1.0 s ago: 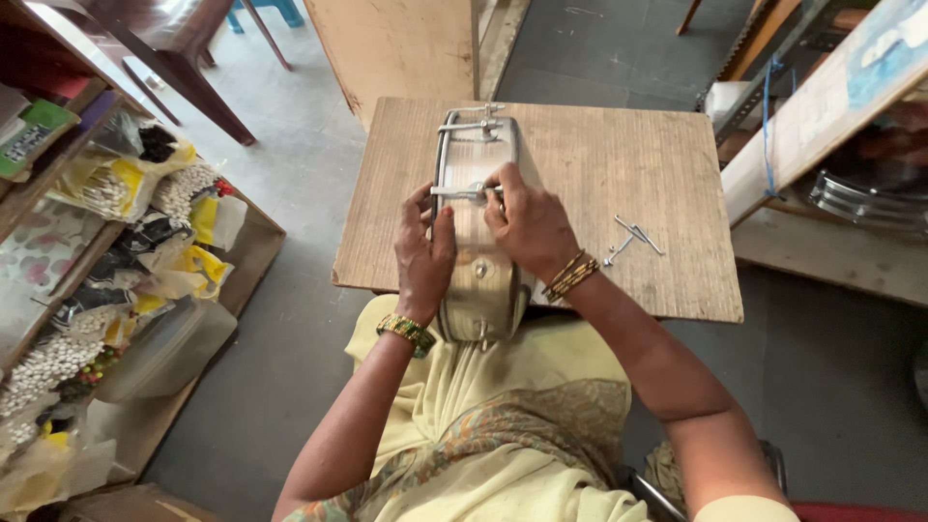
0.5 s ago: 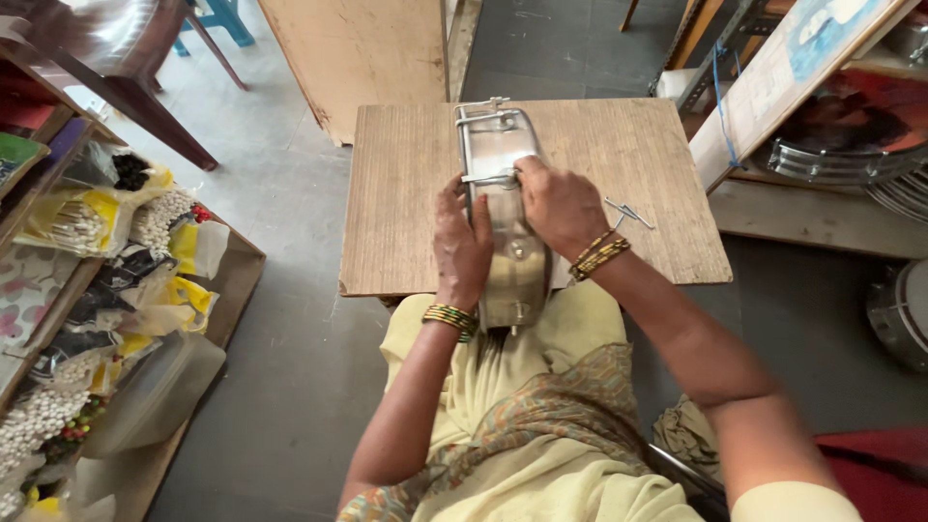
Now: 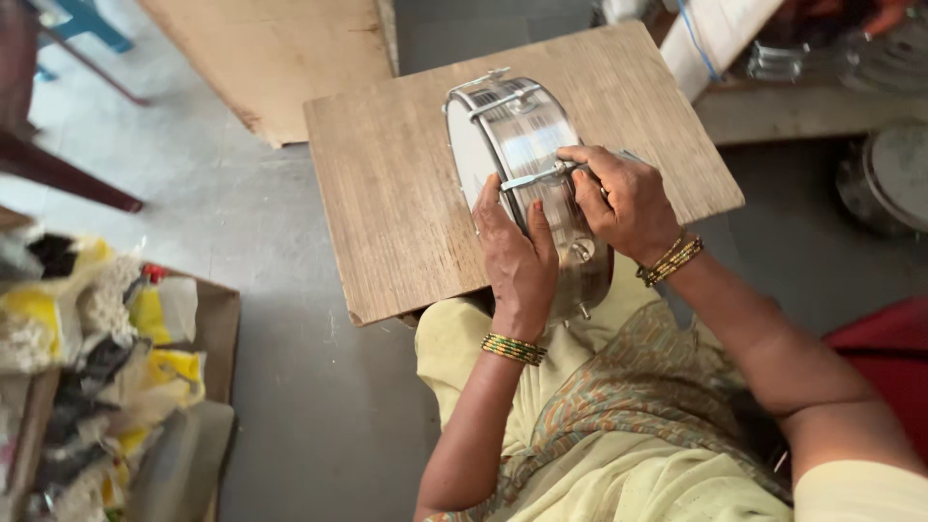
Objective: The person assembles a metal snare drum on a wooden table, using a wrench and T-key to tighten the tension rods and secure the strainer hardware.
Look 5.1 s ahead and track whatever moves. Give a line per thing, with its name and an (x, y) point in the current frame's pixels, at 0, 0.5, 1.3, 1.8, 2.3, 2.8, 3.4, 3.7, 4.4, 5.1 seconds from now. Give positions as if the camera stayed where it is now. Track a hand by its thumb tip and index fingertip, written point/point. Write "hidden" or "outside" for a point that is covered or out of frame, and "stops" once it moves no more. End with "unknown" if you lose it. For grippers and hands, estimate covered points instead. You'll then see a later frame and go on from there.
metal snare drum: (529, 196) (531, 197) (540, 211) (540, 212) (541, 202) (538, 207) (538, 210) (543, 209) (546, 202) (538, 201)
metal tension rod with hook: (538, 175) (533, 186) (532, 186) (538, 190) (535, 186) (530, 186) (524, 182) (539, 175) (566, 136) (558, 112)
left hand: (536, 205)/(493, 176) (529, 213)/(489, 180) (513, 214)/(478, 184) (521, 218)/(483, 187) (523, 218)/(484, 185) (519, 217)/(482, 185) (491, 203)/(481, 193) (512, 199)/(492, 179) (547, 196)/(543, 168) (533, 207)/(535, 159)
right hand: (579, 172)/(566, 149) (572, 185)/(568, 153) (559, 228)/(555, 179) (566, 241)/(561, 195) (570, 232)/(570, 179) (567, 225)/(562, 177) (556, 179)/(557, 159) (568, 170)/(571, 153) (586, 112)/(576, 94) (554, 99)/(536, 76)

